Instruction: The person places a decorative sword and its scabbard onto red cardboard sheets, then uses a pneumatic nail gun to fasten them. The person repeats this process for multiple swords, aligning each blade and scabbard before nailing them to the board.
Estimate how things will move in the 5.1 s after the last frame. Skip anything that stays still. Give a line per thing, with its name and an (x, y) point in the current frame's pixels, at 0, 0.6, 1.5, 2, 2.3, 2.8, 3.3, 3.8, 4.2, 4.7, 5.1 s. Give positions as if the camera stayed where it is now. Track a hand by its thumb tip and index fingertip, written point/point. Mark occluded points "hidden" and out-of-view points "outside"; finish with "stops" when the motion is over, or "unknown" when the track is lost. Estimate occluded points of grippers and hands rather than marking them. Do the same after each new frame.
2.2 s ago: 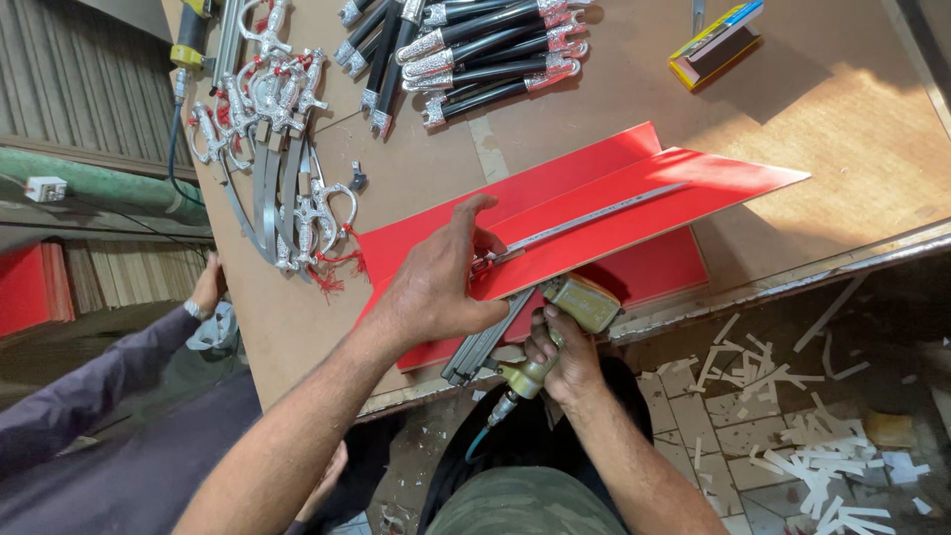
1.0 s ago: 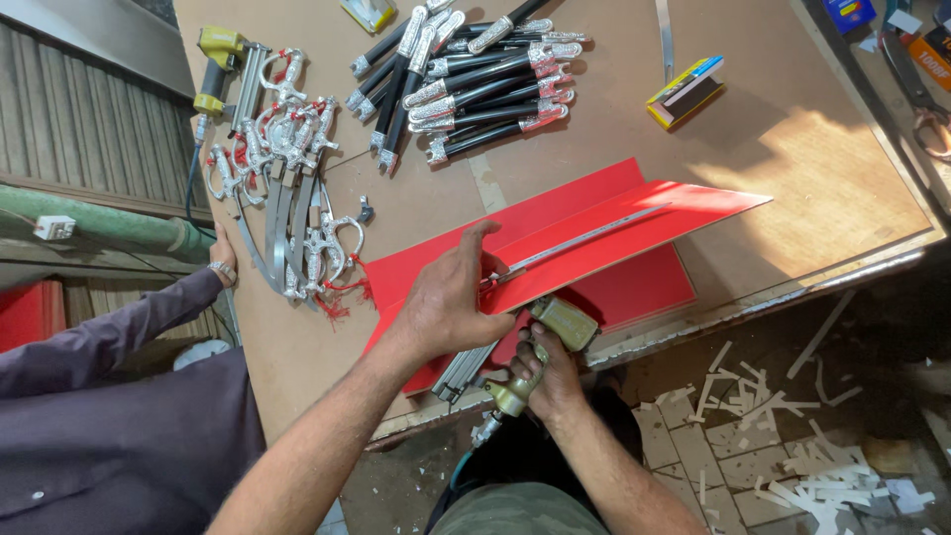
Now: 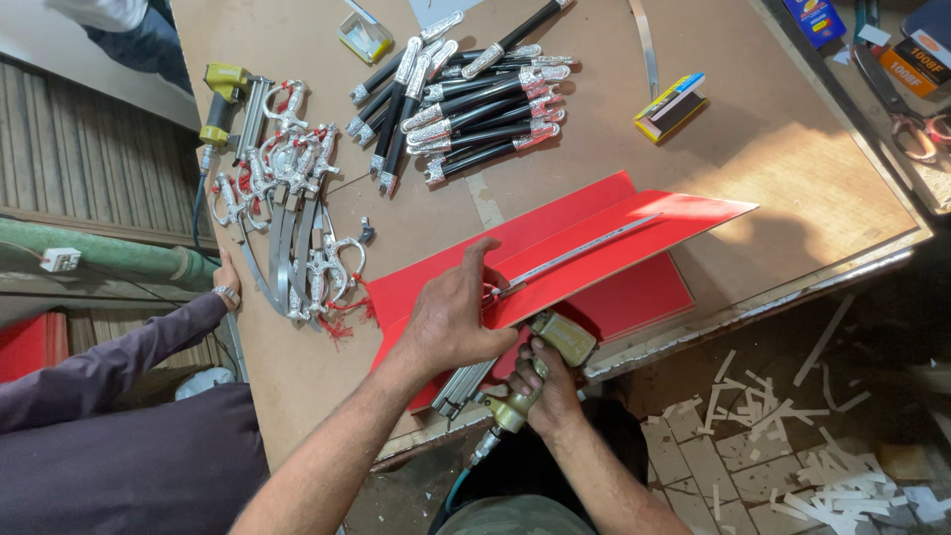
red cardboard sheet: (565, 270) (564, 271) (561, 273) (548, 299) (532, 316) (538, 313) (556, 312) (405, 206) (498, 323) (521, 370) (507, 366)
decorative silver sword: (547, 266) (547, 270) (546, 270) (545, 293) (560, 334) (559, 333) (571, 345) (497, 245) (501, 276) (521, 316) (501, 322)
pneumatic nail gun: (523, 364) (524, 368) (525, 366) (586, 384) (807, 460) (918, 356) (787, 193) (770, 201) stops
left hand: (502, 332)/(490, 241) (506, 332)/(491, 241) (508, 335)/(493, 244) (533, 365)/(512, 284) (553, 368)/(534, 328) (549, 323)/(526, 308) (564, 307)/(523, 249) (417, 345)/(400, 327) (568, 380)/(559, 361) (621, 419)/(601, 392) (599, 414)/(579, 390)
right hand: (533, 338)/(526, 344) (537, 340)/(527, 350) (540, 340)/(534, 339) (599, 360)/(590, 351) (840, 451)/(835, 443) (913, 354)/(924, 343) (762, 187)/(749, 127) (760, 233)/(775, 193) (697, 296)/(687, 261) (572, 310)/(573, 289) (536, 313)/(543, 308)

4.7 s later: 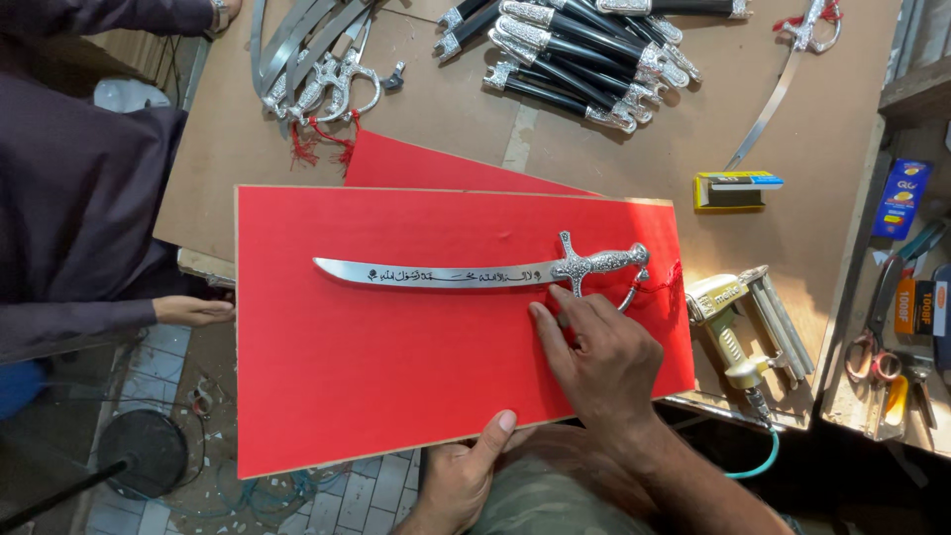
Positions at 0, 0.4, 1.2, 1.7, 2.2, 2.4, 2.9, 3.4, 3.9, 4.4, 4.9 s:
red cardboard sheet: (453, 320) (444, 307) (429, 316) (426, 306) (423, 268) (428, 263) (418, 258) (395, 256) (402, 253) (366, 239) (386, 240)
decorative silver sword: (487, 276) (469, 271) (442, 285) (446, 276) (459, 247) (459, 241) (463, 249) (443, 247) (447, 243) (418, 234) (441, 236)
left hand: (504, 417)/(503, 383) (489, 401)/(487, 369) (474, 406)/(469, 371) (467, 396)/(463, 363) (441, 356)/(447, 333) (433, 342)/(450, 328) (417, 351)/(432, 333) (406, 355)/(427, 348) (394, 348)/(405, 310) (384, 344)/(401, 322) (399, 345)/(414, 333)
right hand: (538, 311)/(553, 294) (505, 288)/(514, 288) (481, 299)/(489, 298) (487, 301)/(493, 295) (482, 305)/(482, 293) (490, 295)/(504, 280) (479, 286)/(488, 285) (467, 287)/(477, 285) (460, 279)/(470, 288) (439, 279)/(455, 274) (464, 277)/(472, 281)

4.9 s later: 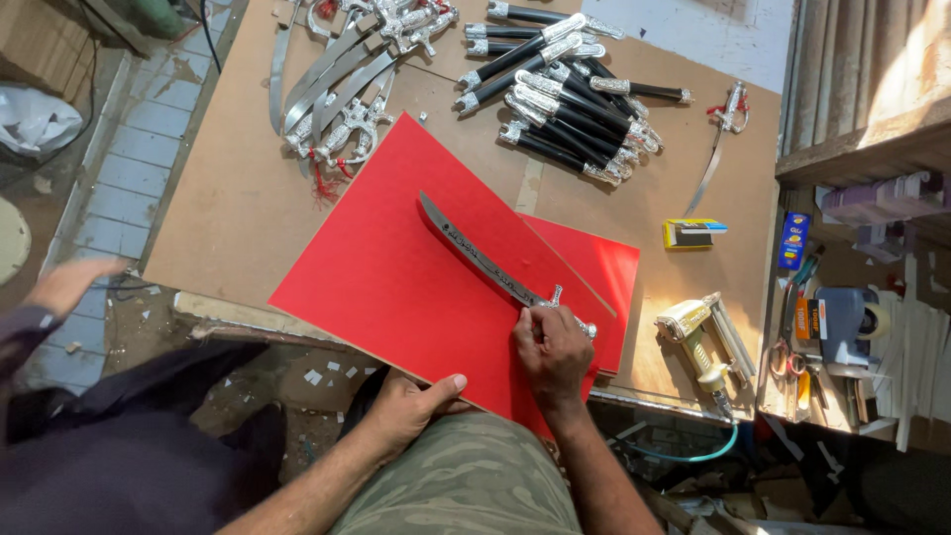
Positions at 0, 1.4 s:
red cardboard sheet: (438, 279) (458, 270)

